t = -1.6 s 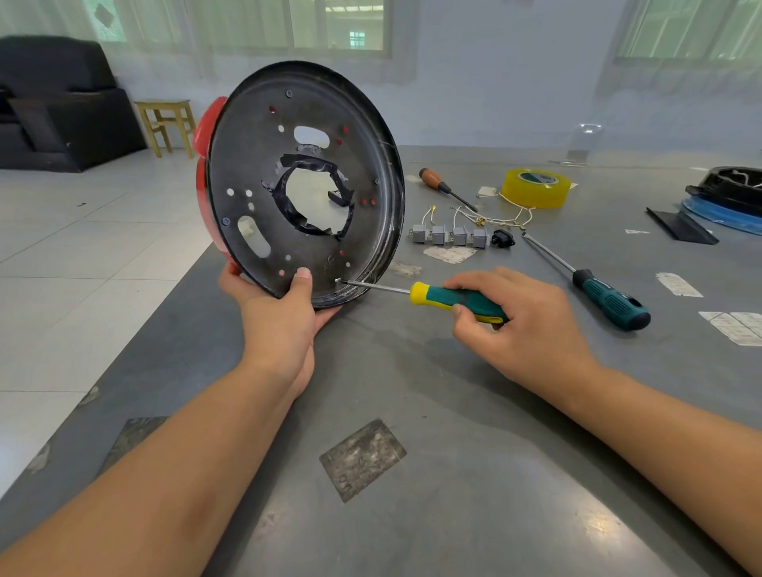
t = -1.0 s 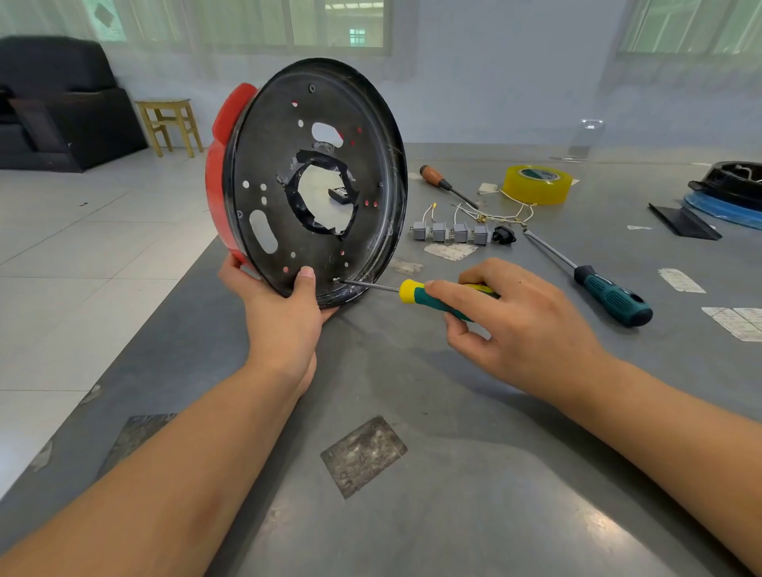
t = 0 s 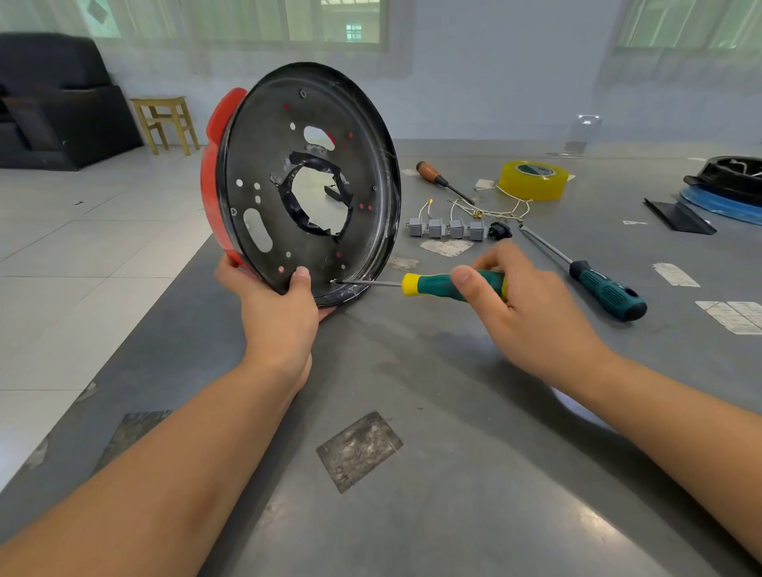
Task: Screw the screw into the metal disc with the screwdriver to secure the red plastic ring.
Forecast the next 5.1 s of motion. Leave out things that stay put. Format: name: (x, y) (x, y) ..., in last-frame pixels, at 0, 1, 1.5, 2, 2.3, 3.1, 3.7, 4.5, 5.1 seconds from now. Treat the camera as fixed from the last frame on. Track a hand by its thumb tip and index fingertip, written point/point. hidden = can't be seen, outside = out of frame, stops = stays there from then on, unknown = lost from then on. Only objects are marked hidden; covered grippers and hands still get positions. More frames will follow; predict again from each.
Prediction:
black metal disc with red plastic ring: (302, 184) (305, 187) (306, 189) (305, 189) (308, 189) (309, 188) (309, 188) (317, 189) (323, 189)
small screw: (332, 281) (337, 284) (339, 284) (339, 284) (340, 284) (341, 284) (342, 284) (346, 286) (350, 286)
left hand: (299, 269)/(256, 246) (301, 270)/(261, 252) (302, 271)/(262, 252) (302, 270)/(262, 253) (304, 270)/(264, 253) (303, 270)/(263, 252) (304, 270)/(266, 252) stops
right hand: (460, 265)/(473, 276) (466, 293)/(473, 255) (462, 281)/(462, 255) (460, 277)/(478, 265) (470, 267)/(471, 266) (460, 271)/(471, 273) (458, 288)/(469, 249) (472, 282)/(476, 248) (473, 266)/(471, 249)

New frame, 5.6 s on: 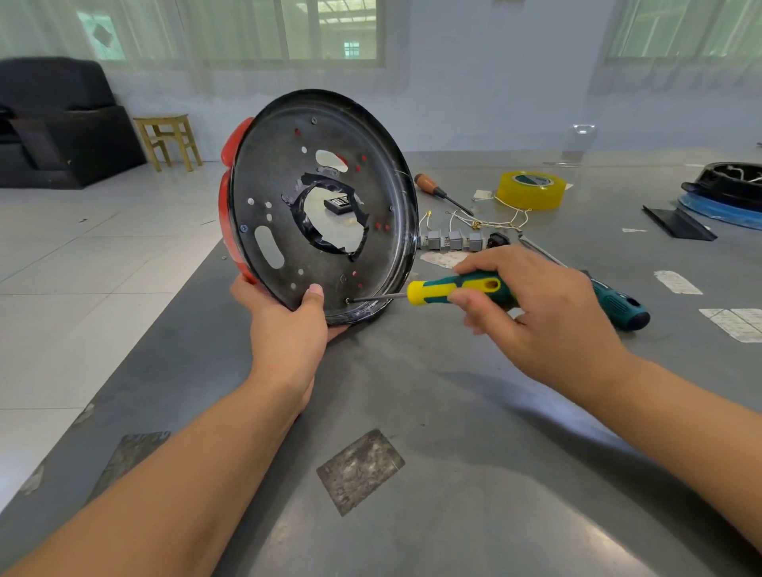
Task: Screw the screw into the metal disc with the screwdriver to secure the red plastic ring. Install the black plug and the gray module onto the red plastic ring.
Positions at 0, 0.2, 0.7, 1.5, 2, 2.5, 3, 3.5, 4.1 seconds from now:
black metal disc with red plastic ring: (319, 207) (317, 207) (316, 207) (320, 207) (312, 208) (328, 207) (358, 206) (406, 237) (380, 270)
green and yellow screwdriver: (439, 290) (435, 288) (438, 285) (441, 293) (504, 236) (560, 262) (545, 284) (546, 286) (548, 290)
left hand: (311, 285)/(273, 267) (308, 285)/(270, 267) (309, 285)/(268, 264) (311, 286)/(268, 261) (307, 284)/(265, 266) (322, 279)/(273, 258) (373, 282)/(308, 247) (395, 334)/(365, 231) (412, 321)/(363, 297)
right hand: (455, 288)/(460, 271) (460, 280)/(461, 253) (461, 286)/(465, 255) (457, 299)/(463, 281) (524, 238)/(533, 222) (566, 269)/(597, 269) (541, 296)/(568, 295) (522, 197)/(482, 214) (450, 254)/(453, 279)

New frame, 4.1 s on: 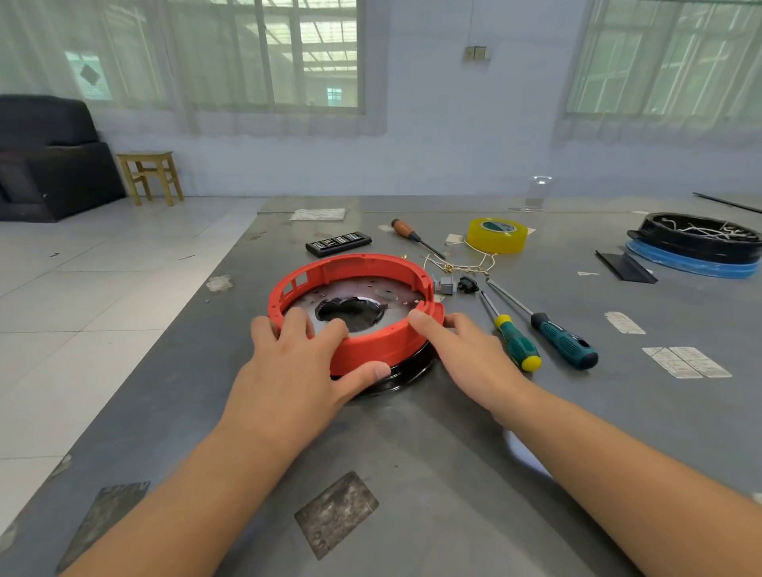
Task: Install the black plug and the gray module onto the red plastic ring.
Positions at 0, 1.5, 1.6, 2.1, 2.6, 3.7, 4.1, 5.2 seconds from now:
black metal disc with red plastic ring: (356, 319) (358, 320) (357, 317) (356, 318) (350, 331) stops
black plug: (468, 285) (468, 285) (468, 285) (470, 275) (399, 302) (372, 329) (368, 344) (370, 352)
left hand: (384, 368)/(341, 343) (352, 328)/(339, 350) (351, 325)/(343, 343) (348, 323)/(344, 343) (371, 340)/(363, 312) (361, 347)/(353, 309) (358, 355)/(352, 315) (367, 367)/(358, 336)
right hand: (418, 305)/(424, 324) (468, 264)/(464, 260) (474, 283)/(462, 268) (467, 280)/(466, 268) (379, 308)/(384, 300) (380, 325)/(372, 310) (379, 333)/(370, 318) (381, 385)/(381, 322)

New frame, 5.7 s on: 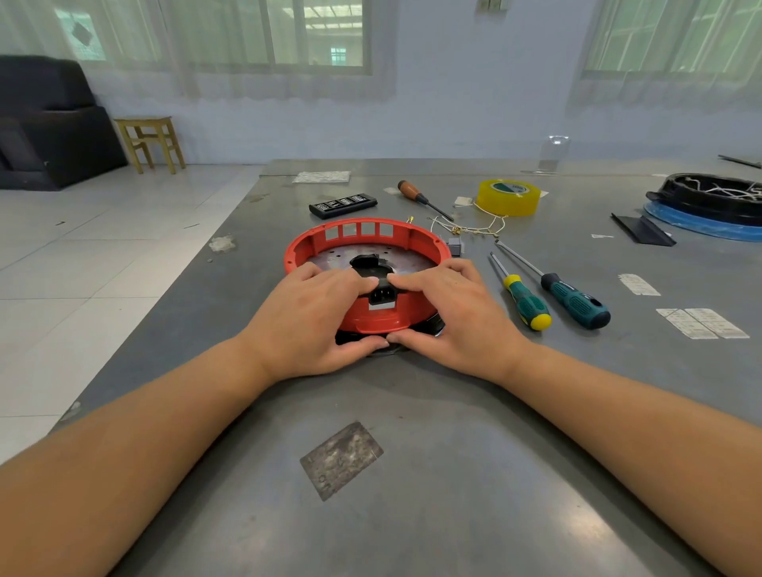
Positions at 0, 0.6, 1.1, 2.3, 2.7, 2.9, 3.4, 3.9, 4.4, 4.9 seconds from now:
black metal disc with red plastic ring: (369, 283) (368, 285) (368, 286) (368, 286) (368, 285) (369, 284) (355, 287) (345, 285) (331, 292) (295, 279)
black plug: (382, 294) (380, 299) (382, 301) (381, 305) (382, 306) (381, 303) hidden hidden hidden (246, 234)
left hand: (385, 337)/(368, 281) (374, 334)/(366, 288) (376, 330)/(367, 290) (376, 334)/(369, 293) (376, 332)/(367, 293) (382, 339)/(378, 286) (309, 282)/(315, 308) (357, 290)/(337, 320) (322, 263)/(301, 301) (344, 288)/(324, 301)
right hand: (392, 332)/(394, 276) (394, 333)/(393, 285) (394, 330)/(391, 285) (392, 331)/(390, 288) (390, 334)/(387, 284) (401, 331)/(410, 260) (400, 320)/(415, 253) (386, 332)/(412, 277) (385, 314)/(399, 259) (432, 269)/(433, 252)

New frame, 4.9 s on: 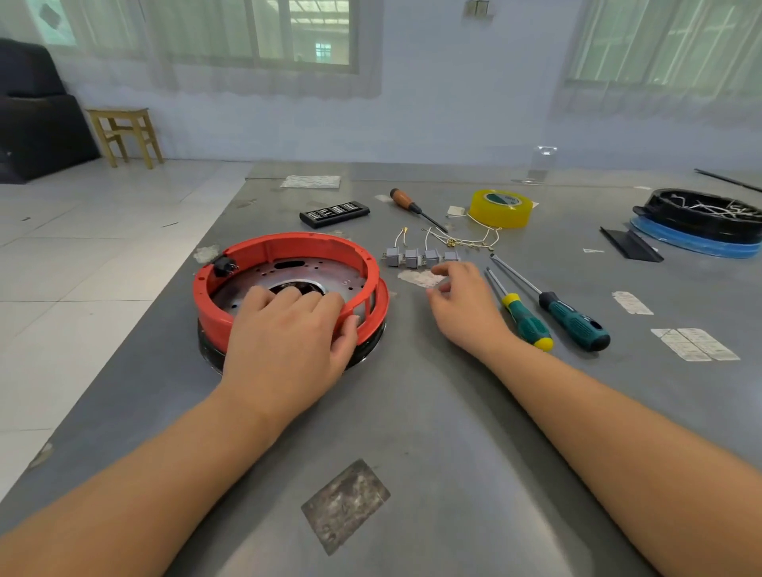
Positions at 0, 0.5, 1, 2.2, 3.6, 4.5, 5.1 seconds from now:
black metal disc with red plastic ring: (292, 302) (284, 297) (290, 300) (306, 306) (305, 305) (335, 304) (336, 308)
gray module: (450, 257) (447, 260) (435, 289) (378, 326) (381, 328) (361, 333) (354, 338)
left hand: (344, 312)/(322, 325) (339, 308)/(314, 325) (339, 312)/(312, 324) (374, 343)/(356, 309) (328, 317)/(313, 327) (342, 329)/(336, 323) (342, 325)/(335, 327)
right hand: (431, 287)/(432, 269) (448, 271)/(451, 252) (421, 291)/(429, 274) (383, 344)/(375, 301) (385, 338)/(387, 314) (355, 339)/(363, 321) (366, 334)/(368, 291)

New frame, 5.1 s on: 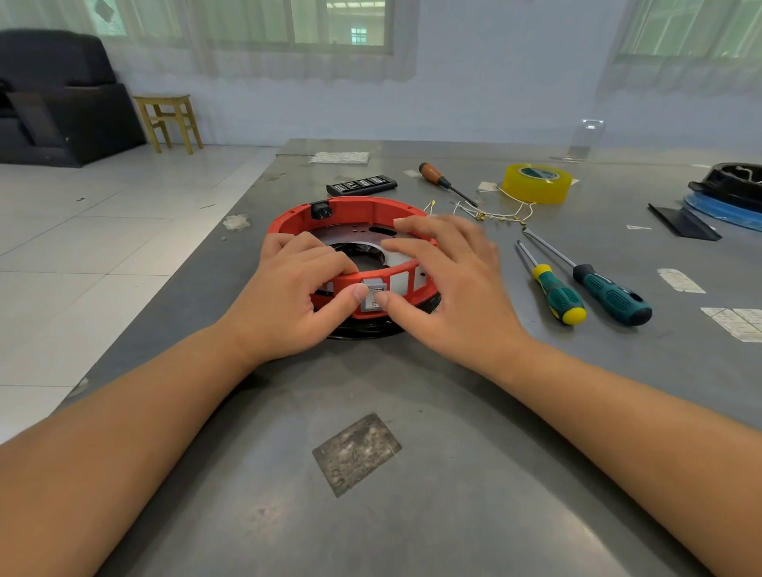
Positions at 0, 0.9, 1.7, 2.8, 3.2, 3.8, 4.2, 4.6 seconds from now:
black metal disc with red plastic ring: (355, 264) (358, 265) (362, 266) (340, 263) (330, 252) stops
gray module: (373, 296) (372, 295) (372, 294) hidden hidden (329, 280) stops
gray module: (457, 231) (457, 231) (457, 231) (457, 231) (457, 231) (456, 240) (444, 259) (389, 285)
left hand: (361, 280)/(354, 286) (356, 292)/(347, 288) (359, 291)/(348, 292) (355, 280)/(346, 272) (345, 271)/(343, 263) (315, 278)/(342, 256) (324, 274)/(343, 251) (364, 285)/(362, 266)
right hand: (385, 291)/(389, 249) (388, 287)/(383, 258) (390, 287)/(386, 261) (405, 279)/(411, 230) (458, 251)/(472, 225) (456, 245)/(462, 229) (434, 273)/(442, 240) (396, 293)/(386, 262)

